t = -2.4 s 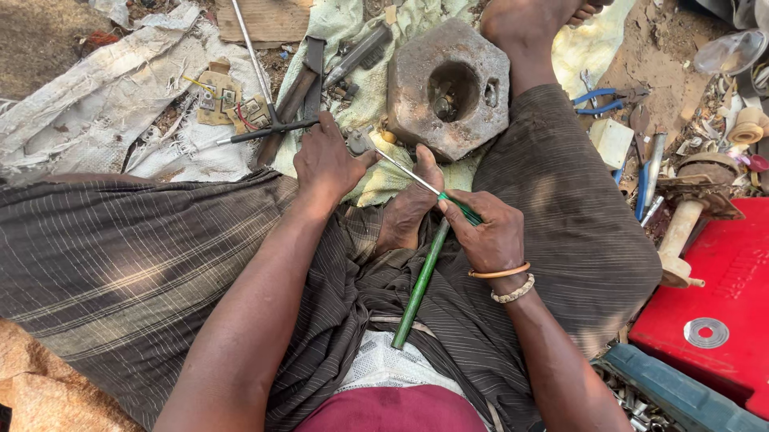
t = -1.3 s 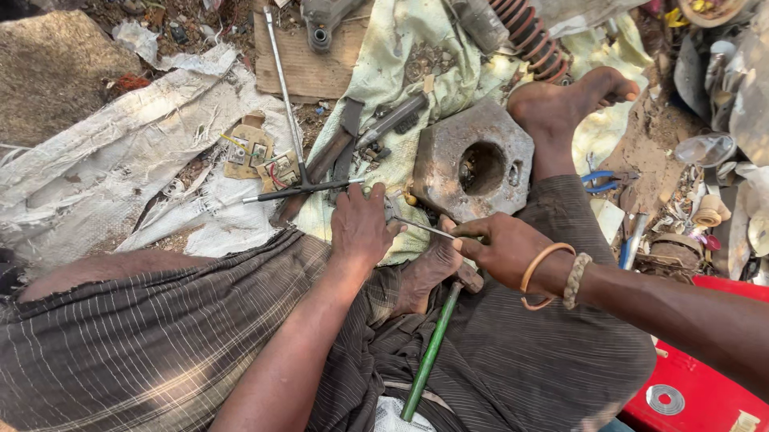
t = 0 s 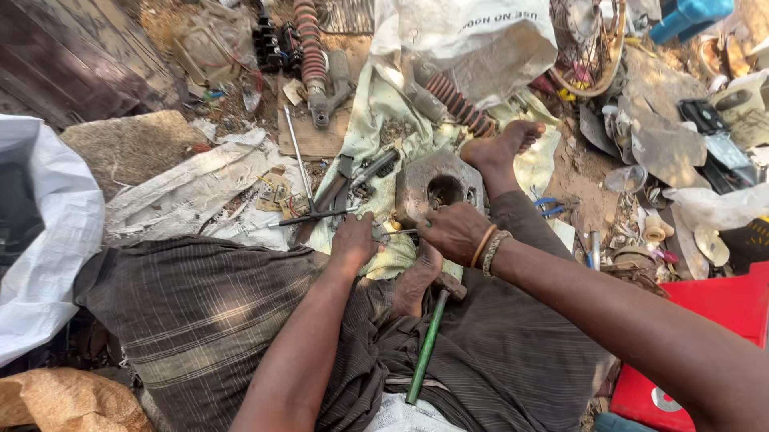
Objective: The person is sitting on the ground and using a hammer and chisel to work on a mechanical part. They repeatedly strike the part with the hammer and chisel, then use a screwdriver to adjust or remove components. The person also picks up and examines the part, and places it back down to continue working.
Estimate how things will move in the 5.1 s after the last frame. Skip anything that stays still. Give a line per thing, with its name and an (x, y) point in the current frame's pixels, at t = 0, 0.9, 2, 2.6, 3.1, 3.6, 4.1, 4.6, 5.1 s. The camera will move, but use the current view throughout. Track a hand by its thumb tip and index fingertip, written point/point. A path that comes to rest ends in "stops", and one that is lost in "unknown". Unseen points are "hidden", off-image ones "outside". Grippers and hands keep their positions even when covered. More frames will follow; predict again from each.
green-handled screwdriver: (411, 232) (427, 210) outside (535, 225) (540, 224) (502, 242) (456, 288) stops
small gray metal brake caliper: (376, 234) (387, 221) (372, 224) (376, 233) (375, 236) (375, 238) (378, 234) stops
left hand: (381, 244)/(370, 211) (385, 238)/(376, 213) (369, 222)/(377, 210) (381, 229)/(376, 219) (380, 237)/(369, 224) (383, 237)/(368, 227) (377, 235)/(375, 226) (365, 227)/(373, 221) (371, 241)/(373, 234)
right hand: (420, 225)/(427, 220) (437, 204)/(441, 205) outside (533, 245)/(517, 241) (537, 250)/(519, 243) (506, 262)/(495, 265) (461, 259)/(468, 267) (436, 195)/(437, 196) (483, 201)/(488, 181)

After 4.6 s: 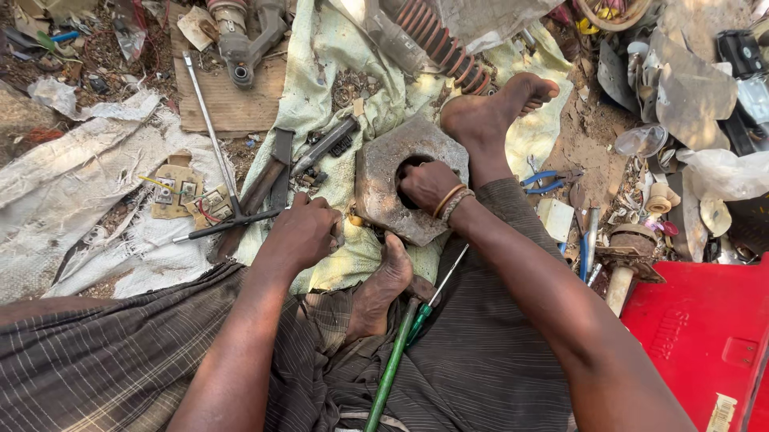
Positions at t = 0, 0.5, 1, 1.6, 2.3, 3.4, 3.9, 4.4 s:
small gray metal brake caliper: (336, 233) (342, 237) (339, 246) (328, 239) (317, 241) stops
small dark flat metal piece: hidden hidden hidden hidden (434, 302) (469, 266) hidden hidden
left hand: (324, 239)/(334, 229) (334, 253)/(336, 244) (338, 253)/(337, 235) (333, 215)/(312, 215) (439, 293)/(424, 290) outside outside outside
right hand: (412, 184)/(414, 184) (467, 215)/(475, 183) (461, 291)/(453, 277) (440, 300)/(441, 282) (427, 322)/(425, 278) (482, 258)/(464, 250) (407, 317)/(391, 227) (512, 269)/(486, 246)

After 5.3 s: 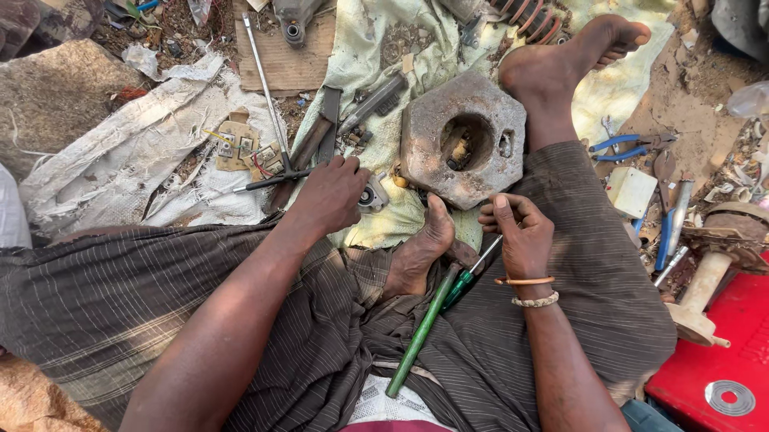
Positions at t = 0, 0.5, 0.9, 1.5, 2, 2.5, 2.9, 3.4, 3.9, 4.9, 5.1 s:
small gray metal brake caliper: (368, 194) (423, 211) (438, 210) (436, 214) (435, 216) (429, 213) (428, 218) (435, 223) (428, 215) (439, 222) (438, 222)
left hand: (351, 209)/(360, 180) (416, 238)/(421, 180) (413, 225)/(420, 214) (412, 228)/(411, 213) (423, 236)/(426, 210) (399, 230)/(407, 213) (414, 230)/(404, 218) (418, 229)/(426, 226) (404, 216)/(414, 212) (418, 201)/(424, 186) (417, 202)/(423, 187)
right hand: (500, 201)/(492, 200) (467, 201)/(426, 189) (472, 208)/(440, 184) (454, 213)/(439, 189) (455, 215)/(434, 190) (443, 213)/(429, 186) (442, 221)/(428, 184) (405, 243)/(454, 178) (413, 248)/(458, 179) (490, 209)/(436, 194) (485, 205)/(437, 191)

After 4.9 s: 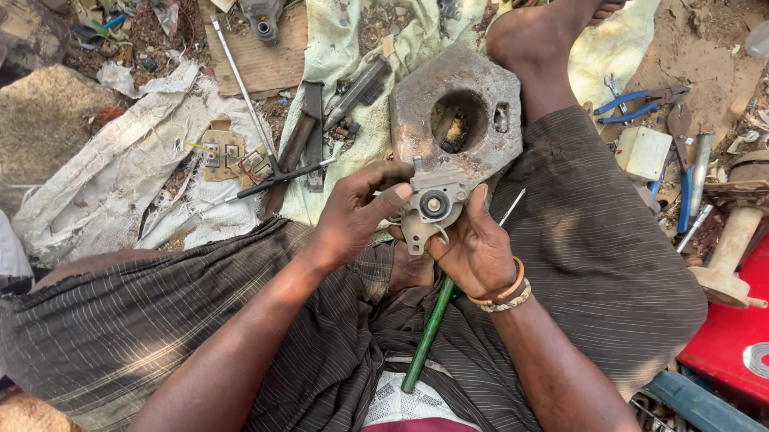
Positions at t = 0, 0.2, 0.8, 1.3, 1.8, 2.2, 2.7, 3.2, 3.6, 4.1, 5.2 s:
small gray metal brake caliper: (431, 208) (432, 207) (413, 230) (401, 213) (427, 232) (423, 244) (266, 157) (173, 127) (194, 151) (178, 133) (301, 158)
T-handle socket wrench: (254, 114) (254, 114) (254, 114) (254, 114) (254, 114) (254, 114) (254, 114) (254, 114) (244, 113) (318, 171) (405, 258)
left hand: (406, 190)/(413, 171) (406, 190)/(413, 172) (392, 184)/(420, 213) (363, 188)/(397, 171) (410, 213)/(428, 196) (363, 273)/(427, 216) (238, 144)/(255, 126) (101, 129)/(143, 100) (147, 141)/(178, 111) (122, 126)/(160, 79) (257, 132)/(305, 119)
right hand: (485, 188)/(426, 178) (479, 184)/(427, 175) (455, 206)/(397, 211) (432, 261)/(417, 240) (468, 250)/(455, 241) (506, 234)/(492, 221) (468, 259)/(485, 243) (468, 251)/(482, 235) (288, 216)/(271, 186) (331, 215)/(341, 185) (575, 146)/(626, 115)

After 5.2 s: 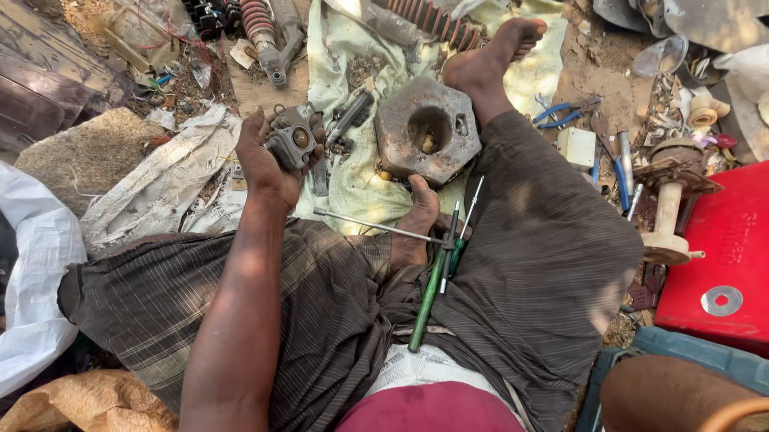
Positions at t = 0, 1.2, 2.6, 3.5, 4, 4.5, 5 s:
small gray metal brake caliper: (292, 136) (308, 109) (306, 129) (328, 110) (340, 112) (285, 80) (400, 112)
left hand: (257, 110)/(293, 105) (268, 98)/(311, 80) (245, 89)/(302, 84) (238, 68)/(291, 65) (269, 63)/(314, 88) (218, 68)/(255, 80) (373, 102)/(379, 121)
right hand: (506, 117)/(537, 91) (456, 100)/(508, 32) (371, 129)/(380, 89) (367, 89)/(362, 87) (372, 98)/(377, 99) (306, 195)/(279, 169) (389, 82)/(388, 81)

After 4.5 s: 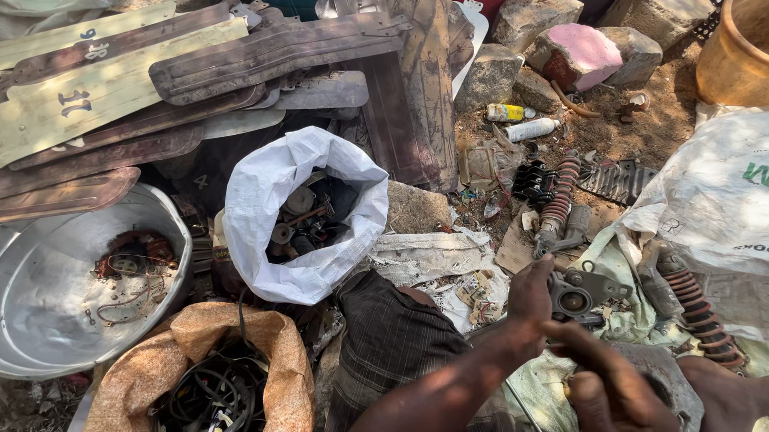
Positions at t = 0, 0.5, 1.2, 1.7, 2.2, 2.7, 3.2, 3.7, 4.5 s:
small gray metal brake caliper: (582, 294) (648, 395) outside (592, 414) (533, 358) (527, 367) stops
left hand: (546, 251)/(558, 274) (647, 376)/(625, 383) outside/(603, 406) (581, 397)/(594, 379) (535, 352)/(533, 339) (531, 343)/(525, 349) (528, 393)/(521, 359) (531, 391)/(520, 359) (533, 390)/(520, 356)
right hand: (565, 398)/(550, 355) (654, 364)/(645, 356) outside outside outside outside outside outside outside

